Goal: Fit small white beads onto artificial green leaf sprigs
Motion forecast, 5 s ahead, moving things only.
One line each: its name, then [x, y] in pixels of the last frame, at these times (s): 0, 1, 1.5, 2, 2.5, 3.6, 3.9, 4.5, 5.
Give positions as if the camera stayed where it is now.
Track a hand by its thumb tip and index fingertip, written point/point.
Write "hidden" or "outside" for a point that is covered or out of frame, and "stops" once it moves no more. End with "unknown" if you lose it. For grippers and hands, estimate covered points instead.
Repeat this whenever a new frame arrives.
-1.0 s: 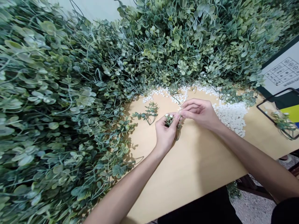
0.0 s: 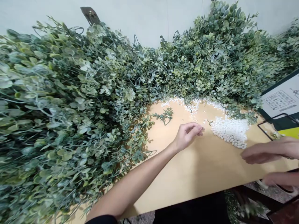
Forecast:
green leaf sprig: [165, 116] [178, 115] [197, 130] [218, 153] [209, 148] [193, 117] [194, 115] [196, 109] [213, 125]
left hand: [202, 126]/[204, 131] [191, 127]/[195, 131] [193, 131]/[193, 128] [212, 157]/[208, 156] [203, 140]/[210, 135] [190, 119]/[185, 109] [192, 119]/[185, 112] [188, 117]/[188, 115] [188, 115]/[185, 115]
right hand: [256, 166]/[246, 152] [182, 106]/[174, 105] [206, 119]/[200, 100] [184, 126]/[179, 125] [191, 115]/[189, 111] [198, 108]/[200, 104] [200, 106]/[203, 105] [202, 113]/[203, 111] [190, 131]/[188, 132]

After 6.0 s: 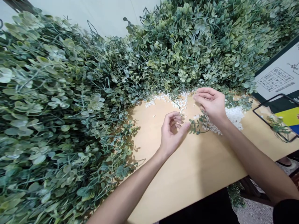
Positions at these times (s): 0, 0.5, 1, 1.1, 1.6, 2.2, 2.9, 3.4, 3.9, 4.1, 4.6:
green leaf sprig: [198, 124] [190, 120] [185, 130] [186, 129] [184, 130] [184, 129] [183, 129] [183, 131] [183, 131] [184, 131] [188, 138]
small white bead: hidden hidden hidden hidden [181, 114] [179, 114] [178, 114] [177, 115] [177, 115] [177, 115] [192, 126]
left hand: [189, 124]/[179, 115] [186, 122]/[175, 118] [180, 119]/[175, 117] [179, 118]/[177, 117] [177, 117]/[177, 117] [177, 117]/[177, 117] [177, 117]/[177, 116] [176, 117]/[177, 117] [175, 117]/[176, 117] [176, 117]/[176, 117] [188, 130]/[190, 126]
right hand: [193, 97]/[197, 93] [197, 95]/[203, 94] [183, 107]/[186, 102] [183, 108]/[185, 103] [180, 110]/[183, 105] [180, 112]/[182, 105] [180, 114]/[181, 106] [177, 116]/[181, 108] [177, 117]/[181, 109] [177, 118]/[181, 110] [181, 108]/[183, 105]

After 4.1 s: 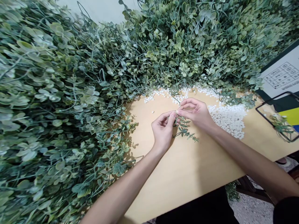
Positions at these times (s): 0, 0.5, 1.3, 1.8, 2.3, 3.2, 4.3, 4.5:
green leaf sprig: [184, 129] [189, 136] [200, 157] [182, 130] [179, 122] [179, 123] [178, 126] [178, 126]
small white bead: [177, 111] [192, 123] hidden hidden [171, 114] [170, 112] stops
left hand: [176, 114]/[176, 114] [188, 127]/[190, 124] [200, 148]/[206, 148] [172, 112]/[169, 109] [185, 119]/[176, 112] [180, 114]/[179, 117] stops
right hand: [177, 115]/[181, 106] [181, 104]/[183, 101] [159, 110]/[150, 107] [188, 100]/[195, 93] [183, 106]/[187, 99] [185, 108]/[186, 102] [183, 111]/[184, 106] [183, 111]/[184, 106]

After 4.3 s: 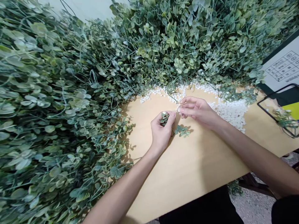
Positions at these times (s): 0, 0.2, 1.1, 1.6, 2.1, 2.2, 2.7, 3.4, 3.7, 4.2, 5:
green leaf sprig: [175, 126] [175, 126] [175, 126] [176, 125] [176, 126] [175, 126] [176, 125] [169, 116] [167, 115] [168, 116] [166, 117]
left hand: [175, 113]/[174, 117] [175, 113]/[174, 118] [175, 114]/[174, 118] [175, 113]/[174, 119] [174, 113]/[174, 118] [174, 113]/[174, 118] [175, 113]/[175, 118] [168, 111]/[165, 109] [177, 115]/[168, 110] [179, 115]/[171, 112] [174, 112]/[174, 120]
right hand: [179, 111]/[181, 105] [179, 111]/[180, 105] [177, 113]/[181, 107] [177, 113]/[180, 107] [175, 112]/[180, 107] [175, 112]/[180, 107] [175, 114]/[179, 109] [202, 93]/[197, 90] [201, 95]/[194, 92] [197, 97]/[192, 95] [183, 106]/[184, 99]

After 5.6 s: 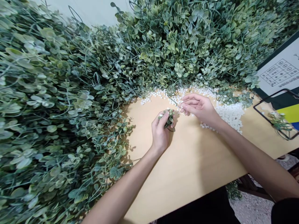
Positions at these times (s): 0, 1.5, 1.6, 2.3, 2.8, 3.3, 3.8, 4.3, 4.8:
green leaf sprig: [168, 119] [166, 122] [166, 122] [165, 121] [165, 121] [164, 121] stops
small white bead: [182, 110] [180, 113] [180, 113] [179, 113] [179, 113] [177, 113] [177, 115] stops
left hand: [169, 112]/[171, 116] [178, 117]/[175, 116] stops
right hand: [181, 106]/[183, 101] [179, 111]/[179, 107] [178, 111]/[179, 107] [178, 113]/[179, 108] [178, 115]/[180, 109] [178, 116]/[180, 105] [178, 120]/[181, 107] [177, 119]/[182, 109] [176, 119]/[182, 111]

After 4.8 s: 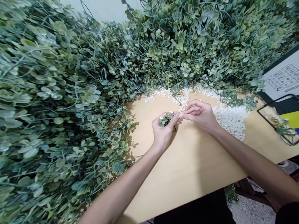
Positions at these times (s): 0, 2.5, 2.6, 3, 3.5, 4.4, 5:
green leaf sprig: hidden [102, 150] [122, 114] [170, 106] [179, 113] [183, 123] [182, 119]
right hand: [181, 118]/[186, 111] [131, 131]/[117, 131] [145, 113]/[140, 105] [181, 111]/[181, 108] [207, 95]/[205, 94] [201, 98]/[195, 96] [187, 110]/[186, 101]

